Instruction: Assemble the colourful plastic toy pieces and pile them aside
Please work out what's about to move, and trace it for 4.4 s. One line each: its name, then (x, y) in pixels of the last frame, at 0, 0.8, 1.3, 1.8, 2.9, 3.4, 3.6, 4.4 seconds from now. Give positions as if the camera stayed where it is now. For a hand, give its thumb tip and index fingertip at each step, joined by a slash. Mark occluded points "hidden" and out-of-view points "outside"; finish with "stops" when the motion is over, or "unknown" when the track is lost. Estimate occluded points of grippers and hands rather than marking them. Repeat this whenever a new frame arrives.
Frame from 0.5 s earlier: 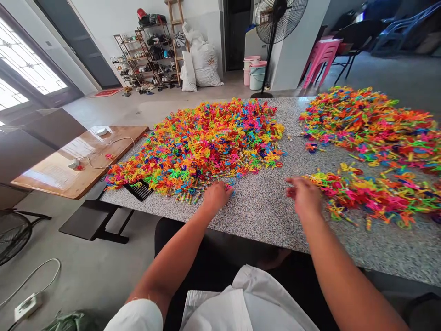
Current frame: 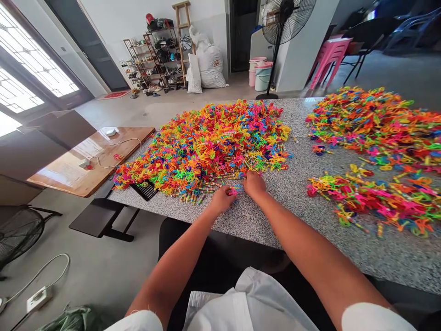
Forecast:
pink and blue toy piece: (233, 192) (231, 193) (238, 198) (240, 204) hidden hidden hidden hidden
small yellowish toy stick: hidden (242, 196) (248, 198) (251, 203) hidden hidden hidden hidden
blue and orange toy piece: hidden hidden hidden hidden hidden hidden (234, 200) (230, 190)
small striped toy stick: hidden hidden hidden hidden hidden hidden (230, 180) (250, 195)
left hand: (237, 197)/(234, 192) (233, 190)/(232, 193) (238, 195)/(238, 197) (243, 199)/(241, 203) (235, 192)/(239, 189) (234, 194)/(232, 186) (233, 199)/(232, 190) (230, 190)/(227, 189)
right hand: (246, 180)/(246, 177) (245, 199)/(245, 198) (252, 201)/(250, 197) (255, 207)/(253, 203) (244, 178)/(244, 176) (233, 178)/(232, 177) (235, 180)/(235, 179) (249, 193)/(249, 198)

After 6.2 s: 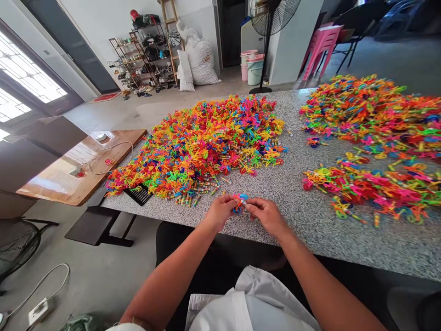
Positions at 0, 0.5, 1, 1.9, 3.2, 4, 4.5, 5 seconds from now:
blue and orange toy piece: (239, 201) (242, 202) (249, 204) (258, 202) hidden hidden hidden hidden
pink, yellow and orange toy piece: hidden hidden hidden hidden (250, 171) (223, 180) (238, 197) (239, 200)
small striped toy stick: hidden hidden hidden hidden hidden (246, 191) (245, 196) (246, 200)
left hand: (244, 199)/(241, 202) (243, 202)/(242, 206) (250, 203)/(245, 207) (260, 205)/(259, 212) (248, 174)/(248, 170) (224, 182)/(225, 183) (240, 198)/(240, 200) (240, 200)/(239, 204)
right hand: (247, 205)/(244, 206) (247, 211)/(243, 211) (251, 215)/(246, 213) (262, 213)/(256, 211) (226, 184)/(227, 183) (247, 190)/(248, 191) (247, 196)/(248, 195) (247, 203)/(247, 199)

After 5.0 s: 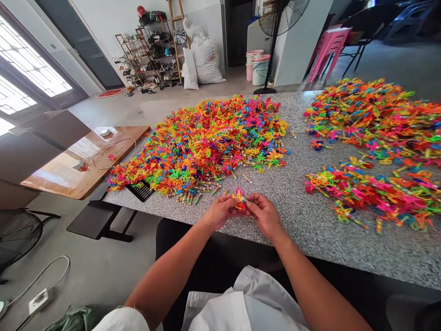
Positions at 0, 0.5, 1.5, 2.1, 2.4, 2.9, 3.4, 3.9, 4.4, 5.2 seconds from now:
pink, yellow and orange toy piece: (240, 200) (241, 205) (311, 188) hidden hidden hidden hidden hidden hidden hidden
small striped toy stick: (246, 200) (252, 207) hidden hidden hidden hidden hidden hidden hidden hidden
yellow and green toy piece: hidden hidden hidden hidden (253, 180) (254, 195) (251, 197) (249, 203) (251, 206) hidden
small yellowish toy stick: (247, 177) (247, 177) (247, 177) (249, 184) (278, 194) (267, 196) (262, 201) (260, 205) (263, 208) hidden
left hand: (241, 200)/(239, 204) (244, 205)/(239, 208) (237, 190)/(238, 190) (257, 168)/(254, 161) (250, 180)/(257, 180) (248, 197)/(258, 191) (253, 199)/(251, 193) (249, 201)/(249, 201) (252, 203)/(248, 206) (276, 167)/(280, 156)
right hand: (247, 203)/(247, 200) (249, 209)/(248, 206) (311, 185)/(311, 184) (252, 187)/(252, 188) (276, 198)/(276, 199) (261, 198)/(263, 198) (255, 201)/(256, 199) (254, 205)/(254, 203) (256, 208)/(254, 206) (326, 194)/(324, 193)

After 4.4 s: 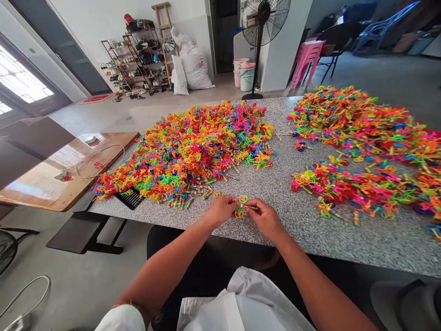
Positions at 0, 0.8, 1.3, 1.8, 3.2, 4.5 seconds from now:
purple and pink toy piece: hidden hidden (260, 162) (248, 191) hidden (243, 200)
small striped toy stick: hidden hidden hidden hidden (256, 186) (257, 201)
left hand: (243, 204)/(239, 207) (264, 168)/(268, 157) (230, 191)/(237, 186) (226, 190)/(224, 186) (250, 190)/(246, 185) (247, 206)/(247, 199)
right hand: (246, 209)/(245, 207) (309, 191)/(308, 191) (264, 167)/(264, 159) (250, 186)/(246, 184) (259, 190)/(258, 186) (256, 201)/(256, 199)

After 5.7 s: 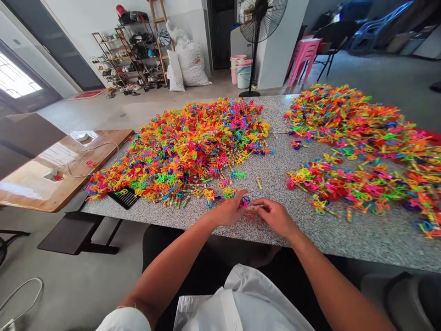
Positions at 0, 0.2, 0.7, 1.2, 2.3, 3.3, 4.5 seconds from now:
purple and pink toy piece: (246, 204) (299, 184) hidden hidden hidden hidden hidden
green and blue toy piece: (238, 174) (238, 174) (235, 173) (239, 188) (222, 224) (216, 222) (203, 211)
small yellow toy stick: (259, 184) (259, 184) (257, 182) (246, 191) (230, 226) (224, 225) (208, 212)
left hand: (243, 209)/(248, 191) (234, 188)/(237, 180) (234, 178)/(235, 173) (240, 190)/(238, 188) (225, 221)/(222, 225) (217, 220)/(218, 226) (206, 212)/(209, 208)
right hand: (256, 206)/(255, 203) (297, 179)/(294, 180) (254, 183)/(257, 186) (244, 194)/(242, 194) (233, 229)/(229, 226) (224, 225)/(220, 222) (212, 215)/(214, 208)

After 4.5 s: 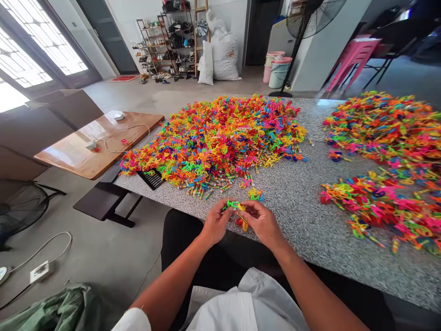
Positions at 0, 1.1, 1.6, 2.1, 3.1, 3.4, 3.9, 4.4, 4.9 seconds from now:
green and blue toy piece: (231, 206) (232, 207) (237, 208) (240, 210) (240, 212) (241, 213) (241, 214) (242, 221) (241, 227)
small yellow toy stick: (240, 208) (243, 222) hidden hidden (250, 229) (250, 230) (250, 215) (253, 226) (252, 229)
left hand: (235, 208)/(236, 204) (241, 210)/(239, 205) (245, 211)/(245, 207) (247, 214)/(247, 211) (248, 216)/(247, 217) (249, 217)/(246, 220) (248, 219)/(249, 215) (248, 229)/(251, 220) (248, 232)/(251, 224)
right hand: (239, 212)/(240, 205) (247, 208)/(241, 206) (249, 211)/(242, 207) (252, 214)/(244, 214) (253, 215)/(244, 219) (254, 215)/(245, 220) (254, 218)/(247, 213) (256, 230)/(254, 227) (256, 230)/(253, 229)

